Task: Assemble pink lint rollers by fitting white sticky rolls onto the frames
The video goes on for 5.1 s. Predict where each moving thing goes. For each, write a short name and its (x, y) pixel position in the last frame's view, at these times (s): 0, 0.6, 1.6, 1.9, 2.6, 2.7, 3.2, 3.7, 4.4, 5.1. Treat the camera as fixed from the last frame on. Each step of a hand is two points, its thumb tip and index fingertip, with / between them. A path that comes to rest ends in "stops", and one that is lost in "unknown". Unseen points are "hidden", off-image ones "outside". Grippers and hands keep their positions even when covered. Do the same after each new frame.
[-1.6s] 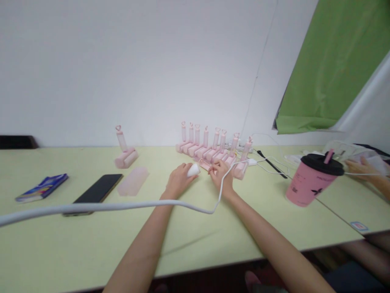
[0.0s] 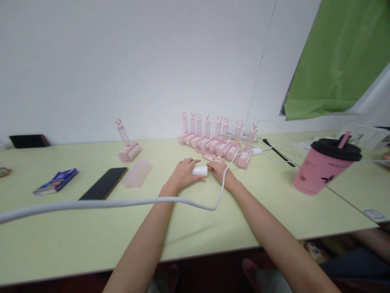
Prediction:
white sticky roll: (200, 171) (193, 170) (193, 170) (193, 170) (200, 165) (199, 166) (204, 157) (206, 158) (202, 163) (202, 165)
round pink end cap: hidden hidden hidden (212, 168) (210, 168) (210, 169) (208, 154) (206, 156) (201, 157) hidden
left hand: (204, 179)/(200, 162) (174, 175)/(172, 170) (172, 165)/(170, 159) (153, 156)/(156, 154) (201, 173)/(202, 159) (199, 173)/(202, 160) (204, 167)/(202, 149) (204, 167)/(204, 154) (204, 167)/(200, 155) unknown
right hand: (212, 169)/(205, 167) (212, 168)/(209, 172) (213, 163)/(207, 155) (219, 160)/(217, 160) (209, 170)/(211, 166) (209, 169)/(211, 165) (209, 156)/(207, 151) (202, 165)/(205, 147) (205, 162)/(202, 154) (200, 173)/(198, 158)

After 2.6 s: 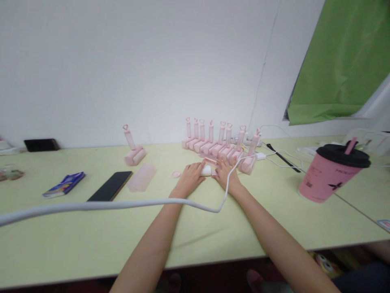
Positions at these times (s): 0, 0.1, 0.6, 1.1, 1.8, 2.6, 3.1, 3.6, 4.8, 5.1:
white sticky roll: (205, 170) (205, 170) (210, 162) (212, 163) (208, 168) (208, 170) (209, 164) (206, 169) (217, 166) (216, 166)
round pink end cap: (176, 174) (176, 174) (176, 174) (176, 174) (176, 174) (176, 174) (178, 173) (179, 164) (212, 161) (210, 160)
round pink end cap: (214, 173) (214, 173) (212, 158) (210, 160) (205, 161) hidden hidden hidden hidden hidden
left hand: (205, 178)/(206, 164) (204, 177)/(206, 164) (209, 171)/(206, 153) (209, 171)/(208, 158) (209, 171)/(205, 160) unknown
right hand: (214, 174)/(215, 171) (213, 173)/(215, 169) (213, 161)/(211, 156) (207, 170)/(210, 152) (210, 166)/(207, 159) (204, 178)/(202, 162) (205, 173)/(205, 166) (203, 178)/(202, 172) (204, 177)/(203, 166) (204, 176)/(203, 168)

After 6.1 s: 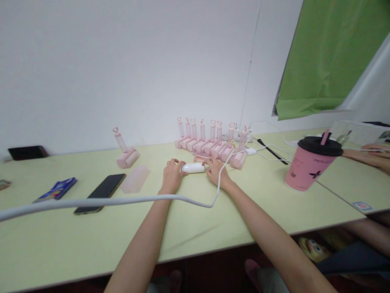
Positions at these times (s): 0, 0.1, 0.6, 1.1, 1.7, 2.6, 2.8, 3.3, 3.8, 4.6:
white sticky roll: (193, 168) (189, 167) (177, 163) (177, 162) (177, 162) (173, 161) (174, 161) (176, 159) (173, 162) (173, 162)
pink roller frame: (202, 160) (202, 160) (204, 161) (194, 164) (196, 164) (193, 168) (193, 168) (193, 168) (197, 172) (171, 186)
translucent pink roller handle: hidden hidden hidden hidden hidden hidden (199, 154) (199, 161) (204, 168) (206, 161)
left hand: (185, 170)/(185, 164) (181, 170)/(181, 164) (171, 168)/(167, 159) (174, 167)/(171, 158) (173, 165)/(171, 159) (169, 164)/(170, 161) (170, 165)/(170, 161) (174, 164)/(175, 161) (198, 175)/(202, 168) (193, 168)/(193, 166)
right hand: (210, 170)/(204, 164) (213, 167)/(208, 166) (215, 163)/(214, 162) (207, 169)/(202, 166) (211, 169)/(209, 161) (201, 159)/(202, 156) (201, 156)/(202, 153) (204, 164)/(205, 163) (209, 168)/(208, 169) (206, 163)/(203, 163)

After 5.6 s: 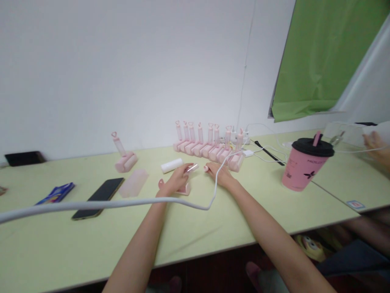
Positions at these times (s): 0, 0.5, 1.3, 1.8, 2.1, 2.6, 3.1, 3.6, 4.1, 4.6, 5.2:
translucent pink roller handle: (202, 168) (200, 171) (205, 176) (203, 175) (206, 175) (210, 174) (213, 173) (213, 176) (213, 178) (211, 175) (210, 169)
right hand: (207, 170)/(207, 171) (207, 171)/(208, 171) (209, 173)/(210, 174) (207, 174)/(208, 175) (210, 175)/(210, 175) (213, 174)/(214, 174) (216, 173)/(217, 174) (215, 174)/(216, 175) (214, 177)/(216, 178) (213, 175)/(215, 177) (212, 168)/(212, 169)

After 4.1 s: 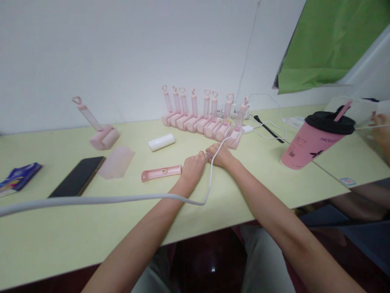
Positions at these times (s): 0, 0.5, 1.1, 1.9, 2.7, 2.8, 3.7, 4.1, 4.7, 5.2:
translucent pink roller handle: (207, 155) (204, 152) (203, 146) (202, 152) (201, 159) (201, 159) (203, 162) (203, 155) (204, 149) (203, 158)
left hand: (201, 158)/(201, 158) (200, 156)/(201, 156) (200, 152)/(199, 144) (199, 158)/(194, 156) (196, 163)/(194, 161) (196, 163)/(194, 161) (197, 164)/(195, 164) (196, 158)/(194, 156) (198, 153)/(196, 151) (198, 161)/(195, 160)
right hand: (208, 154)/(210, 155) (206, 152)/(209, 154) (206, 145)/(206, 146) (206, 150)/(206, 152) (205, 157)/(206, 157) (206, 157)/(206, 157) (204, 160)/(206, 160) (202, 155)/(205, 155) (207, 148)/(210, 148) (206, 156)/(207, 157)

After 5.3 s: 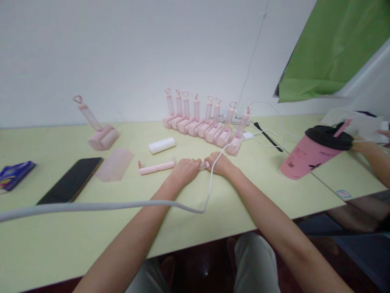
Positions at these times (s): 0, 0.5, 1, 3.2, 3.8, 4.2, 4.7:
white sticky roll: (162, 146) (162, 146) (162, 146) (162, 144) (189, 139) (186, 138) (194, 147)
pink roller frame: (157, 168) (157, 168) (157, 168) (191, 153) (192, 152) (192, 151) (200, 159)
translucent pink roller handle: (204, 165) (204, 163) (199, 150) (217, 152) (221, 155) (224, 157) (225, 156)
left hand: (200, 168)/(197, 166) (200, 165)/(198, 164) (197, 156)/(192, 150) (161, 145)/(154, 134) (186, 147)/(183, 141) (183, 146)/(180, 140) (190, 154)/(189, 151)
right hand: (207, 164)/(208, 164) (206, 161)/(209, 162) (210, 149)/(210, 149) (198, 149)/(196, 140) unknown

